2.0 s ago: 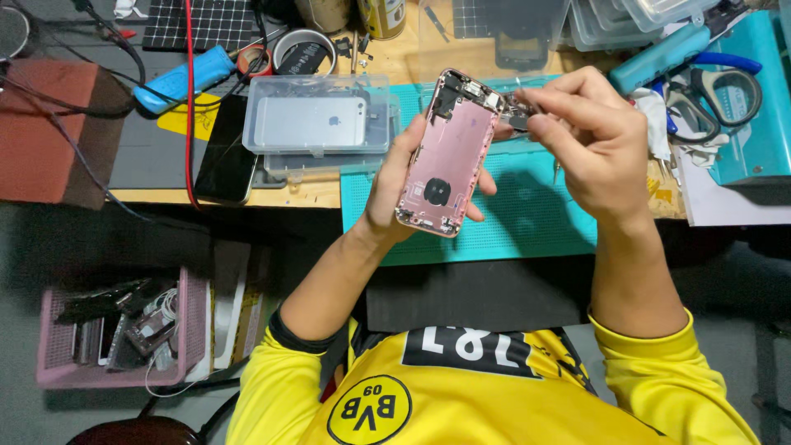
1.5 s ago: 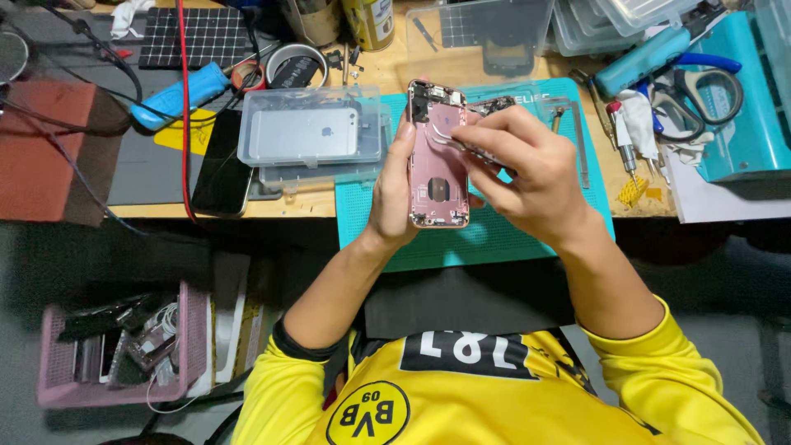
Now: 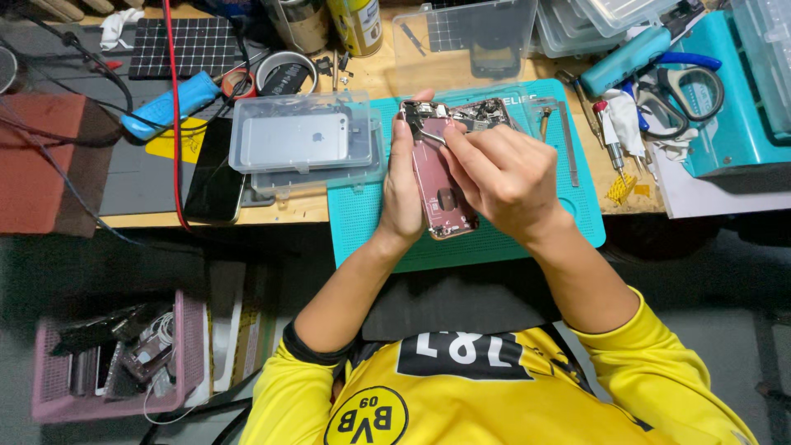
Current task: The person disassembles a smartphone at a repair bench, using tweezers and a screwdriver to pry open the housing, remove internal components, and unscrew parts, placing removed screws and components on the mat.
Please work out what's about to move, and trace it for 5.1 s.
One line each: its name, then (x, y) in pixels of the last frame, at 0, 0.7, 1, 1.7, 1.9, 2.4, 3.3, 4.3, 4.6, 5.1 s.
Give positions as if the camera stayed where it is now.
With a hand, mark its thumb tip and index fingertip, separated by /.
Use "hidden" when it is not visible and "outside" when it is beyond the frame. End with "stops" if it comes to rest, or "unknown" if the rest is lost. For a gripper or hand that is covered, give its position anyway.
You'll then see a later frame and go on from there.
metal tweezers: (435, 137) (431, 139) (438, 132) (449, 125) (449, 126) (482, 143) (477, 143) (470, 142) (473, 142) (473, 132)
left hand: (394, 122)/(430, 94) (390, 124)/(434, 98) (394, 125)/(436, 100) (418, 133)/(442, 100) (419, 140)/(441, 104) (407, 137)/(431, 99) stops
right hand: (447, 151)/(448, 128) (444, 152)/(444, 129) (449, 142)/(450, 127) (465, 138)/(466, 121) (465, 138)/(466, 124) (476, 148)/(481, 127) (477, 151)/(473, 128) (476, 149)/(477, 133) (476, 149)/(481, 134) (480, 143)/(482, 125)

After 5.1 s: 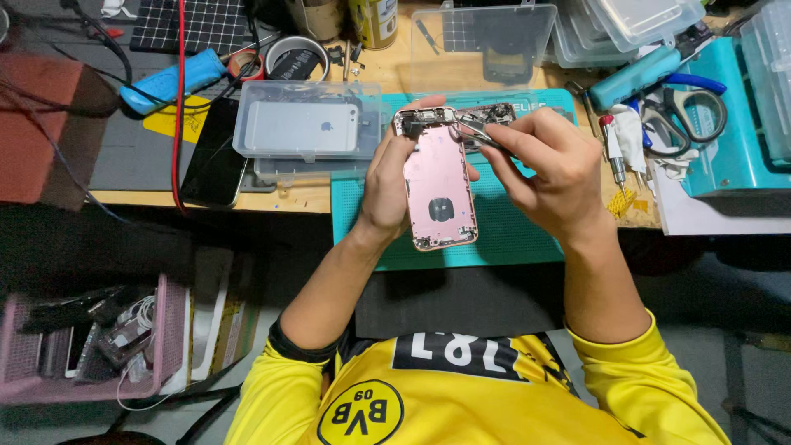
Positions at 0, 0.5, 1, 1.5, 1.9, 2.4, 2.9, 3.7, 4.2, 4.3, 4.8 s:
empty pink phone housing: (436, 179) (435, 182) (402, 168) (402, 152) (409, 137) (436, 128) (435, 127) (470, 126) (446, 123) (448, 126) (437, 134)
metal tweezers: (482, 135) (484, 134) (582, 121) (533, 123) (527, 125) (526, 128) (538, 128) (579, 105) (574, 121) (577, 124) (557, 128)
black charging port flex cable: (423, 121) (432, 128) (526, 87) (494, 109) (496, 113) (495, 115) hidden hidden hidden hidden hidden
left hand: (410, 133)/(442, 99) (409, 127)/(441, 101) (389, 134)/(406, 92) (399, 133)/(413, 114) (403, 127)/(417, 93) (432, 127)/(445, 87) (434, 130)/(440, 102) (417, 123)/(445, 97) (430, 145)/(435, 132) (431, 147)/(436, 131) (471, 197)/(433, 76)
right hand: (487, 146)/(492, 128) (494, 145)/(500, 133) (580, 117)/(585, 111) (537, 132)/(545, 129) (530, 133)/(538, 132) (529, 136)/(538, 134) (533, 131)/(545, 125) (539, 110)/(533, 129) (531, 126)/(523, 124) (530, 128)/(524, 129) (514, 140)/(511, 145)

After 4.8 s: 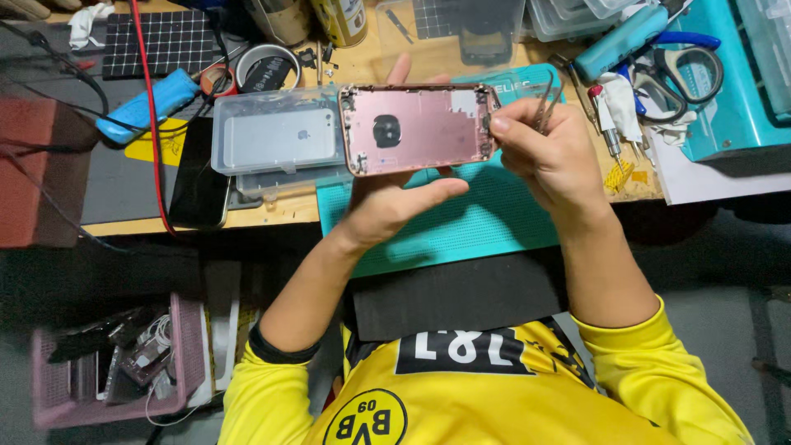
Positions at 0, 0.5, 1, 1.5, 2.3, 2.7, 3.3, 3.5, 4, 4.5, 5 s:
empty pink phone housing: (419, 127) (392, 169) (404, 178) (414, 181) (411, 180) (410, 171) (490, 103) (522, 82) (573, 72) (474, 32) (447, 51)
metal tweezers: (544, 106) (500, 122) (472, 138) (469, 137) (469, 134) (478, 126) (532, 101) (568, 82) (613, 76) (531, 55) (460, 37)
left hand: (459, 190)/(406, 69) (467, 170)/(428, 100) (468, 174)/(433, 101) (465, 175)/(441, 105) (466, 175)/(439, 99) (463, 179)/(442, 125) (472, 140)/(483, 130) (462, 92)/(455, 100) (432, 147)/(415, 104) (422, 145)/(404, 106) (416, 146)/(407, 103)
right hand: (500, 123)/(498, 129) (495, 130)/(485, 105) (481, 144)/(477, 125) (485, 143)/(475, 129) (483, 141)/(475, 126) (491, 131)/(483, 118) (506, 107)/(511, 125) (541, 87)/(536, 109) (587, 74)/(573, 98) (455, 43)/(468, 21) (452, 60)/(456, 30)

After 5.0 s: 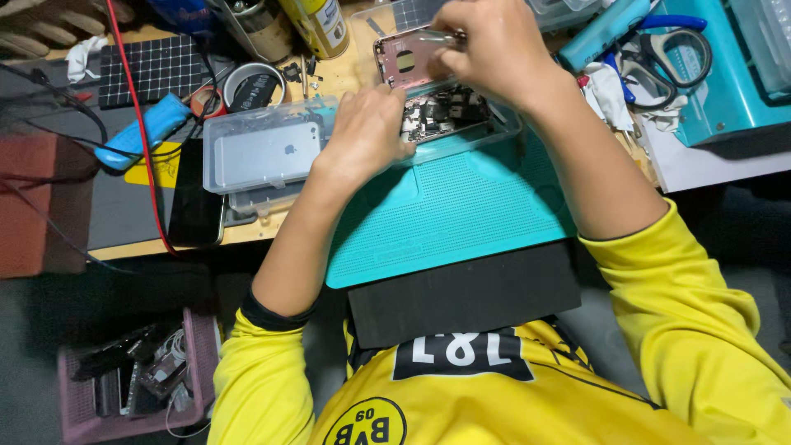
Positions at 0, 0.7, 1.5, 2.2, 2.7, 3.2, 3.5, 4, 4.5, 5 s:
empty pink phone housing: (420, 58) (430, 45) stops
metal tweezers: (442, 38) (476, 97) (487, 68) (511, 40) (520, 40) (520, 48) (525, 51) (529, 82) (541, 66) (521, 85)
pink phone body with internal components: (442, 115) (443, 116) (440, 98) (446, 85) (448, 76) (445, 83) (443, 84) (426, 70) (427, 54) (438, 121)
left hand: (409, 149)/(397, 108) (413, 151)/(404, 99) (403, 93)/(402, 75) (400, 67)/(396, 33) (401, 84)/(391, 37) (405, 94)/(396, 44) (403, 95)/(395, 45) (337, 53)/(391, 37) (390, 94)/(393, 56) (416, 94)/(475, 103)
right hand: (437, 61)/(438, 32) (474, 133)/(464, 84) (464, 78)/(467, 57) (477, 54)/(483, 42) (485, 48)/(487, 54) (489, 75)/(494, 43) (482, 79)/(490, 29) (493, 78)/(494, 64) (496, 65)/(489, 68) (488, 80)/(487, 78)

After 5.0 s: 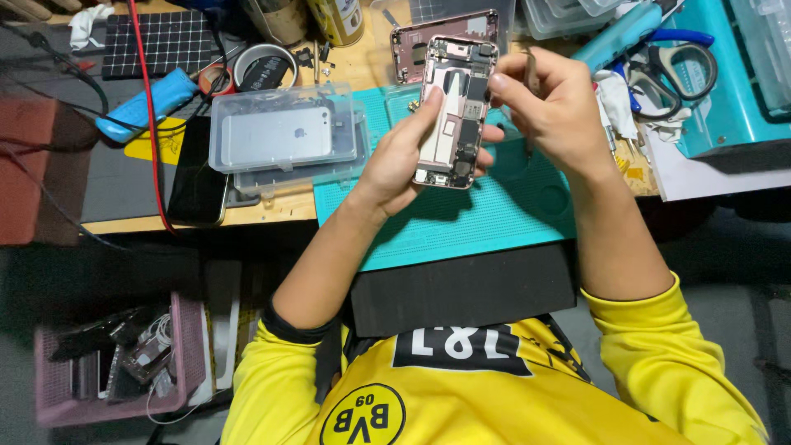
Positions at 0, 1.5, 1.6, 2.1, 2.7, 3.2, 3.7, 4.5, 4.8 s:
metal tweezers: (531, 87) hidden hidden hidden hidden hidden (545, 154) (549, 147) (549, 147)
pink phone body with internal components: (452, 114) (419, 103) (419, 102) (418, 106) (338, 93) (392, 103) (428, 114) (405, 104) (385, 93)
brass precision screwdriver: (531, 145) (531, 145) (531, 145) (531, 145) (531, 145) (531, 145) (531, 145) (573, 81) (542, 93)
left hand: (428, 87)/(485, 102) (385, 95)/(437, 91) (387, 96)/(440, 94) (386, 99)/(438, 102) (300, 104)/(356, 71) (352, 98)/(413, 87) (394, 97)/(453, 101) (363, 88)/(428, 83) (339, 83)/(402, 60)
right hand: (499, 80)/(498, 77) (427, 126)/(432, 102) (426, 127)/(432, 104) (421, 130)/(432, 113) (453, 109)/(460, 102) (491, 95)/(499, 92) (539, 125)/(558, 121) (574, 86)/(579, 90) (551, 73)/(555, 74)

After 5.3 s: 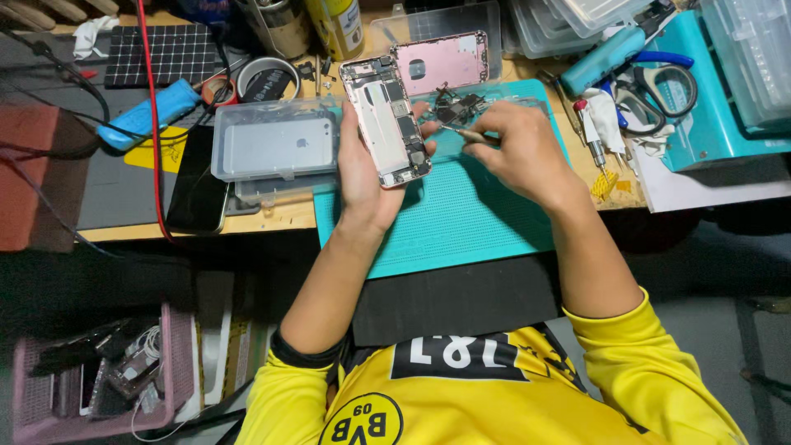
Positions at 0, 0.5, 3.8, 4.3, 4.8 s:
pink phone body with internal components: (384, 120) (341, 66) (337, 79) (333, 77) (337, 66)
brass precision screwdriver: (472, 135) (473, 157) hidden hidden hidden
yellow spray can: (336, 27) hidden hidden hidden (378, 11)
left hand: (342, 105)/(399, 88) (295, 46)/(363, 46) (327, 39)/(351, 28) (319, 35)/(342, 22) (325, 36)/(338, 8)
right hand: (467, 152)/(475, 134) (465, 167)/(468, 154) unknown

